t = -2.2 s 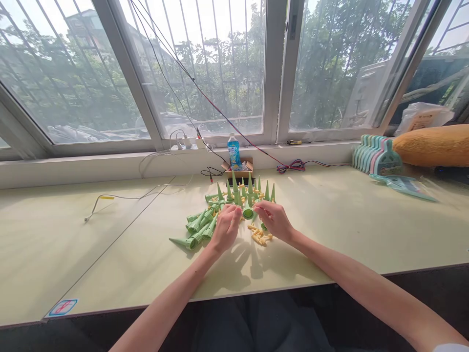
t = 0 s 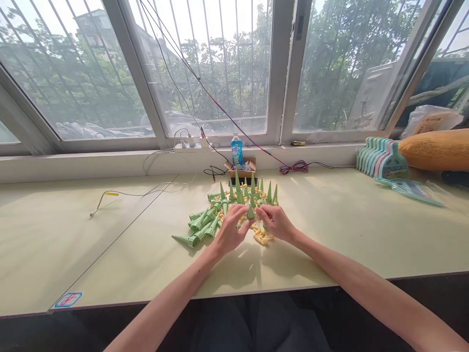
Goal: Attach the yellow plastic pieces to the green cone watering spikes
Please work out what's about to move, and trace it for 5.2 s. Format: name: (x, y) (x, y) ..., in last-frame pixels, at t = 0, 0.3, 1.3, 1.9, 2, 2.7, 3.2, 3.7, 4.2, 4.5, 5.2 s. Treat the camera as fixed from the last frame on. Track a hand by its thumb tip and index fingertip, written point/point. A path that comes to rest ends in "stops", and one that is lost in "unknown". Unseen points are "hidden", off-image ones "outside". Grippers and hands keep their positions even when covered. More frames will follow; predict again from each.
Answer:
green cone watering spike: (251, 211) (252, 208) (253, 214) (248, 217) (248, 217) (244, 223) (244, 223) (247, 220) (242, 211) (243, 206) (244, 214)
left hand: (253, 220)/(255, 215) (246, 211)/(245, 209) (248, 213)/(248, 203) (253, 219)/(257, 212) (253, 220)/(257, 213) (254, 223)/(260, 217) (254, 223)/(260, 218) (255, 221)/(257, 213) (249, 215)/(247, 218) (250, 212)/(240, 219) (249, 220)/(245, 223)
right hand: (257, 209)/(265, 222) (260, 205)/(263, 216) (260, 205)/(264, 219) (258, 206)/(267, 224) (257, 207)/(268, 224) (257, 209)/(271, 222) (257, 210)/(269, 224) (258, 208)/(266, 224) (263, 202)/(264, 220) (258, 206)/(262, 218) (252, 226)/(251, 227)

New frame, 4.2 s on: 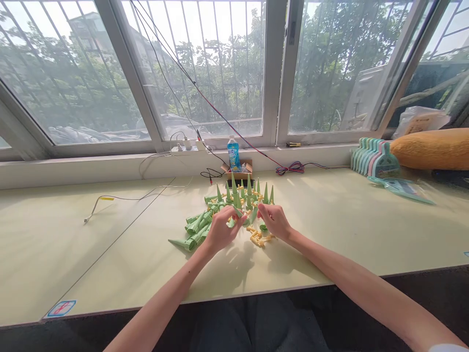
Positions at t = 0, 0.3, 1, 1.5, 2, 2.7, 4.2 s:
green cone watering spike: (238, 213) (240, 209) (240, 217) (242, 216) (242, 224) (242, 224) hidden
left hand: (245, 217)/(243, 220) (247, 214)/(237, 222) (246, 222)/(243, 225) (245, 221)/(241, 224) (243, 210)/(239, 217) (240, 209)/(235, 221) (246, 218)/(232, 231)
right hand: (259, 205)/(261, 222) (254, 208)/(259, 220) (249, 228)/(248, 229) (251, 223)/(252, 226) (257, 229)/(255, 231) (260, 235)/(258, 233) (255, 233)/(254, 234)

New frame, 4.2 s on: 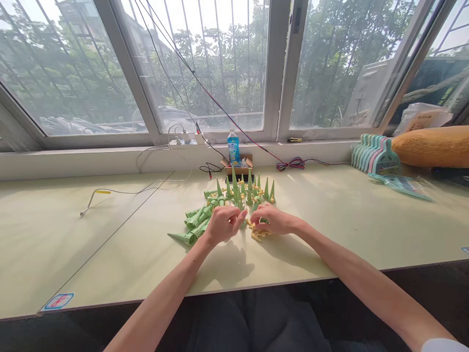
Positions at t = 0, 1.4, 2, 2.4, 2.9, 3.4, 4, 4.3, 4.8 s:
small yellow plastic valve: hidden (250, 217) (253, 206) (248, 209) (247, 208) (251, 204) stops
left hand: (246, 213)/(232, 225) (248, 219)/(246, 223) (251, 221)/(247, 222) (249, 218)/(246, 224) (251, 218)/(249, 209) (247, 213)/(243, 217) (246, 216)/(237, 223) (246, 218)/(237, 223) (245, 213)/(240, 218)
right hand: (255, 228)/(254, 229) (256, 219)/(254, 221) (256, 210)/(254, 211) (251, 213)/(251, 212) (250, 215)/(247, 210) (253, 207)/(251, 204) stops

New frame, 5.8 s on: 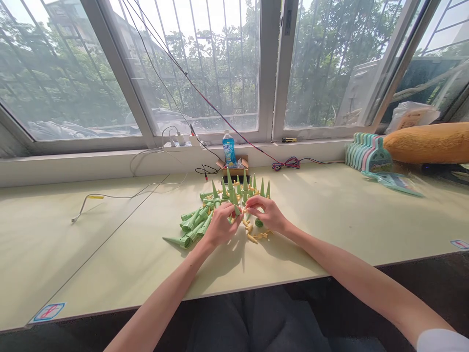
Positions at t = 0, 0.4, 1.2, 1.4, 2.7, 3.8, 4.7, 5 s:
right hand: (247, 210)/(247, 206) (248, 210)/(247, 206) (247, 208)/(247, 211) (247, 210)/(245, 211) (248, 210)/(246, 212) (248, 209)/(246, 210) (248, 209)/(249, 215) (248, 211)/(246, 210)

